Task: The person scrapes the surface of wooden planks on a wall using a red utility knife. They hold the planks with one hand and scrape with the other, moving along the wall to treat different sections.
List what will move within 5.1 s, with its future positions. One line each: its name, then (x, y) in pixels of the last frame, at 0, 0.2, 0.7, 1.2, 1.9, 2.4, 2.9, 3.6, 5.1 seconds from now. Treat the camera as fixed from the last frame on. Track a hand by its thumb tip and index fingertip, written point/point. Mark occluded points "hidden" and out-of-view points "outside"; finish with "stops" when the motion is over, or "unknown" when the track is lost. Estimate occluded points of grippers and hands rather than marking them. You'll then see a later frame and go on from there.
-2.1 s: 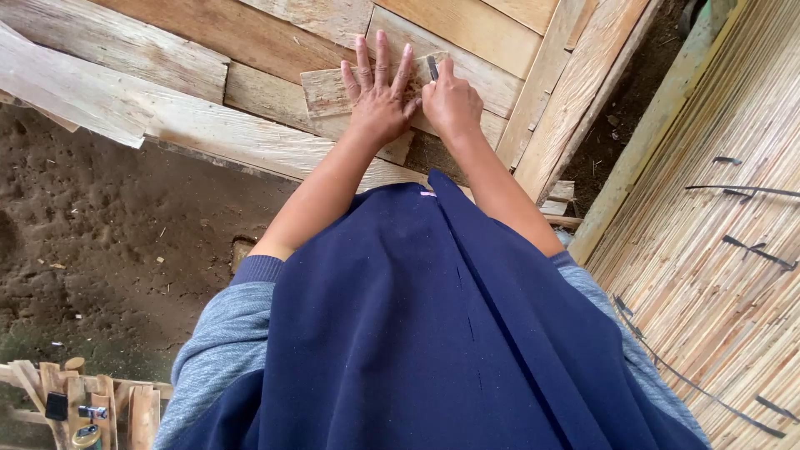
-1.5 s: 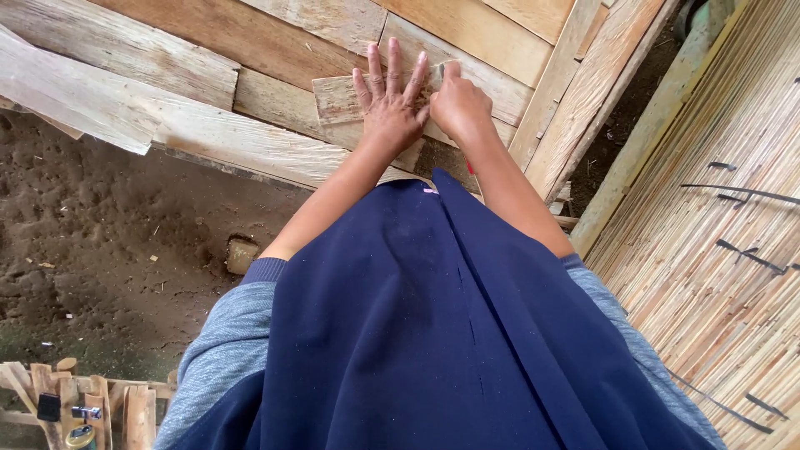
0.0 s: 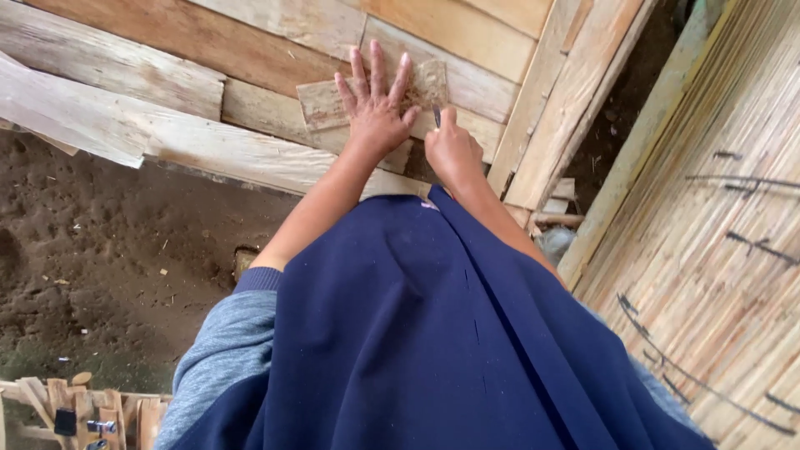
red utility knife: (445, 144) (444, 134) (438, 118) (445, 152) (471, 157) (521, 172) (547, 175) (542, 190) (451, 185)
short pale wood veneer piece: (372, 95) (372, 99) (369, 97) (374, 97) (374, 101) (431, 145) (446, 165) (439, 171) (402, 188)
left hand: (419, 109)/(407, 55) (419, 110)/(407, 59) (422, 100)/(406, 58) (420, 110)/(405, 56) (416, 116)/(420, 74) (475, 148)/(475, 137) (479, 168)/(468, 162) (490, 204)/(483, 134) (430, 196)/(425, 164)
right hand: (439, 133)/(444, 125) (440, 114)/(444, 100) (425, 99)/(434, 79) (429, 128)/(440, 115) (452, 137)/(462, 142) (504, 146)/(505, 134) (516, 159)/(518, 152) (512, 169)/(526, 165) (442, 171)/(450, 166)

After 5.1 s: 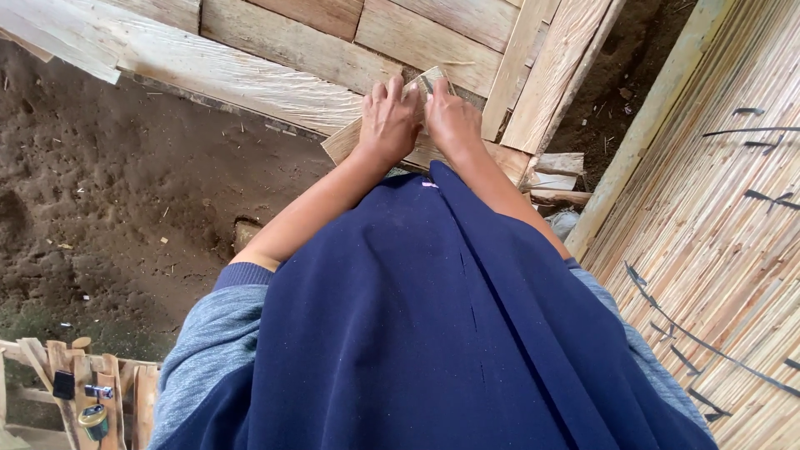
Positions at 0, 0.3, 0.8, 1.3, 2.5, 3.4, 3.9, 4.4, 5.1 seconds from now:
red utility knife: (440, 115) (437, 113) (437, 118) hidden (478, 117) (517, 131) (527, 133) (513, 127) (553, 123)
short pale wood veneer piece: (388, 117) (386, 118) (385, 121) (383, 120) (385, 112) (401, 111) (433, 127) (451, 121) (474, 129)
left hand: (417, 128)/(411, 89) (414, 125)/(413, 88) (406, 120)/(411, 87) (408, 122)/(412, 83) (413, 115)/(415, 79) (424, 93)/(438, 65) (441, 93)/(464, 72) (474, 75)/(477, 56) (505, 87)/(524, 72)
right hand: (430, 97)/(439, 94) (424, 97)/(436, 94) (428, 98)/(433, 97) (435, 104)/(434, 102) (458, 113)/(480, 119) (485, 146)/(494, 145) (517, 97)/(511, 100) (506, 111)/(534, 66) (543, 109)/(554, 84)

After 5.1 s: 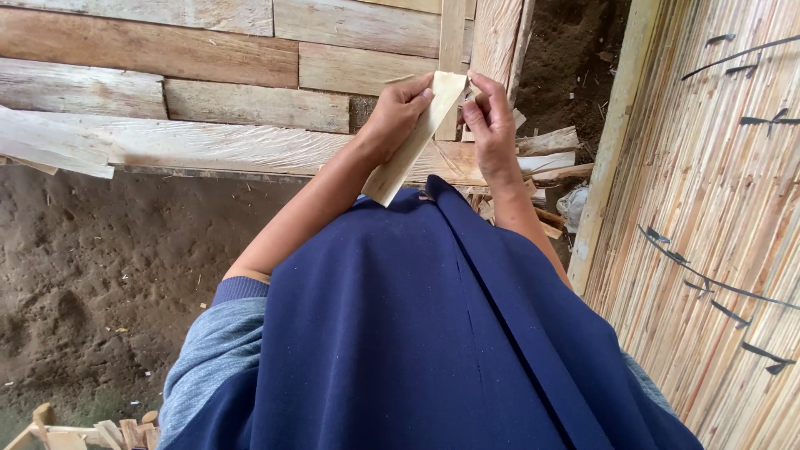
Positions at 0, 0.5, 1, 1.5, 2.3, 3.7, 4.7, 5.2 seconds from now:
red utility knife: (479, 112) (515, 130) (525, 140) (524, 137) (444, 130) (507, 105) (425, 92) (419, 103)
short pale wood veneer piece: (416, 138) (435, 137) (458, 157) (457, 158) (387, 111) (392, 125) (335, 128) (327, 124)
left hand: (430, 92)/(446, 74) (442, 92)/(441, 62) (483, 116)/(483, 103) (480, 119)/(482, 102) (367, 89)/(358, 59) (379, 100)/(376, 65) (307, 113)/(300, 98) (297, 109)/(289, 96)
right hand: (465, 103)/(468, 78) (520, 96)/(536, 68) (520, 129)/(523, 112) (519, 131)/(521, 116) (417, 103)/(426, 83) (485, 102)/(505, 85) (387, 95)/(396, 72) (391, 103)/(400, 91)

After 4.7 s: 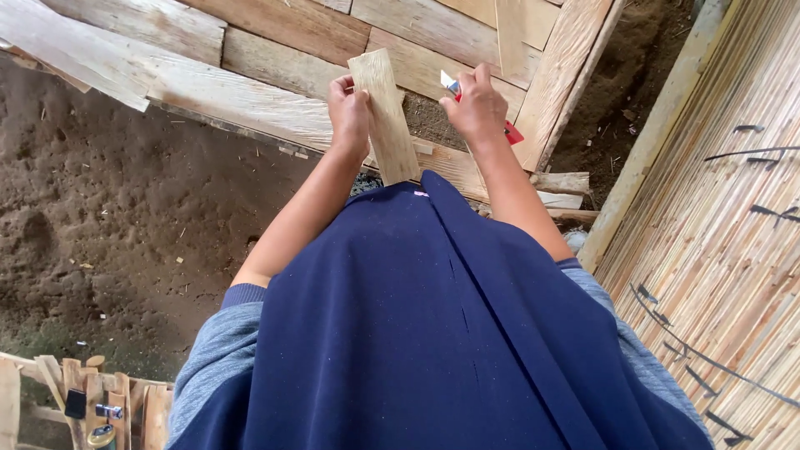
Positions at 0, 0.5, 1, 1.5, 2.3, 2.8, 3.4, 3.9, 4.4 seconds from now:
red utility knife: (480, 108) (470, 116) (483, 140) (460, 157) (485, 148) (497, 154) (520, 163) stops
short pale wood veneer piece: (385, 119) (378, 113) (382, 102) (368, 85) (437, 111) (447, 126) (456, 129) stops
left hand: (362, 97)/(359, 81) (354, 92)/(350, 76) (359, 82)/(355, 67) (338, 70)/(327, 56) (400, 121)/(387, 100) (385, 117)/(399, 102) (403, 121)/(409, 106) (401, 124)/(407, 101) (401, 123)/(407, 98)
right hand: (443, 101)/(458, 81) (443, 109)/(454, 99) (460, 134)/(464, 133) (438, 155)/(427, 148) (448, 145)/(467, 100) (465, 154)/(471, 109) (500, 150)/(511, 144) stops

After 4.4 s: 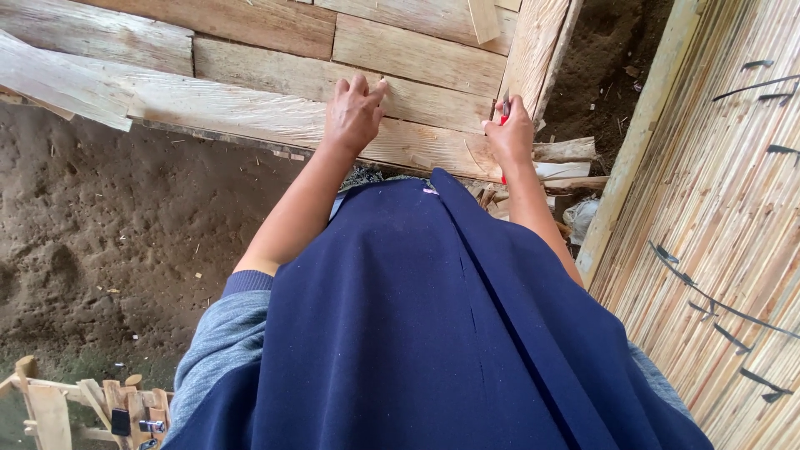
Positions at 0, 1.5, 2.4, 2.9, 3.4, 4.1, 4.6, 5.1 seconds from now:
red utility knife: (504, 132) (506, 131) (500, 149) (500, 147) (503, 144) (485, 146) (422, 115) (432, 107)
left hand: (381, 108)/(384, 81) (366, 97)/(387, 92) (365, 100)/(386, 91) (364, 103)/(387, 86) (371, 105)/(387, 89) (367, 102)/(383, 88) (325, 104)/(286, 66) (377, 119)/(375, 76)
right hand: (484, 123)/(498, 109) (489, 120)/(490, 123) (487, 123)/(490, 124) (484, 128)/(487, 122) (488, 127)/(489, 120) (469, 149)/(473, 147) (401, 111)/(409, 97) (420, 107)/(430, 91)

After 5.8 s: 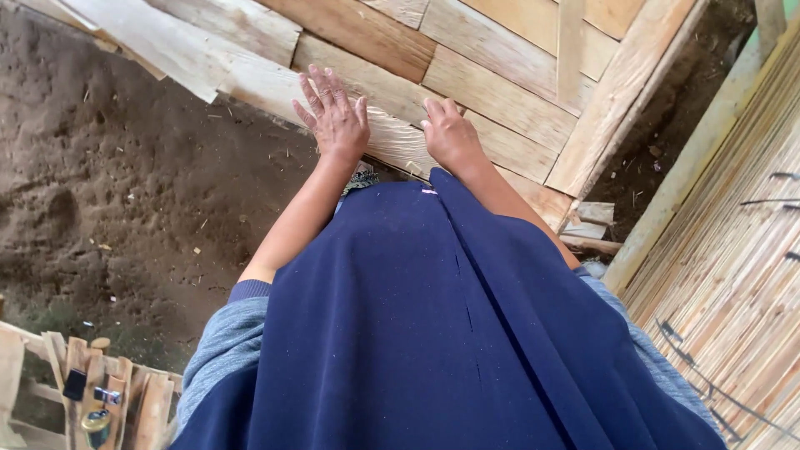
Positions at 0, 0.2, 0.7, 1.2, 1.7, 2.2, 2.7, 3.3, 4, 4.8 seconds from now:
red utility knife: (448, 132) (438, 126) (438, 131) (453, 123) (466, 141) (468, 139) (400, 93) (300, 74) (295, 70) (284, 64)
left hand: (361, 96)/(326, 70) (355, 95)/(322, 66) (357, 94)/(324, 64) (380, 105)/(339, 64) (397, 109)/(357, 65) (398, 107)/(358, 65) (320, 83)/(287, 45) (228, 30)/outside (238, 30)/outside (227, 17)/outside
right hand: (425, 124)/(427, 109) (418, 121)/(422, 103) (421, 124)/(423, 103) (444, 116)/(446, 111) (454, 136)/(459, 126) (458, 134)/(459, 127) (382, 100)/(387, 71) (277, 72)/(267, 49) (272, 71)/(262, 46) (269, 73)/(269, 51)

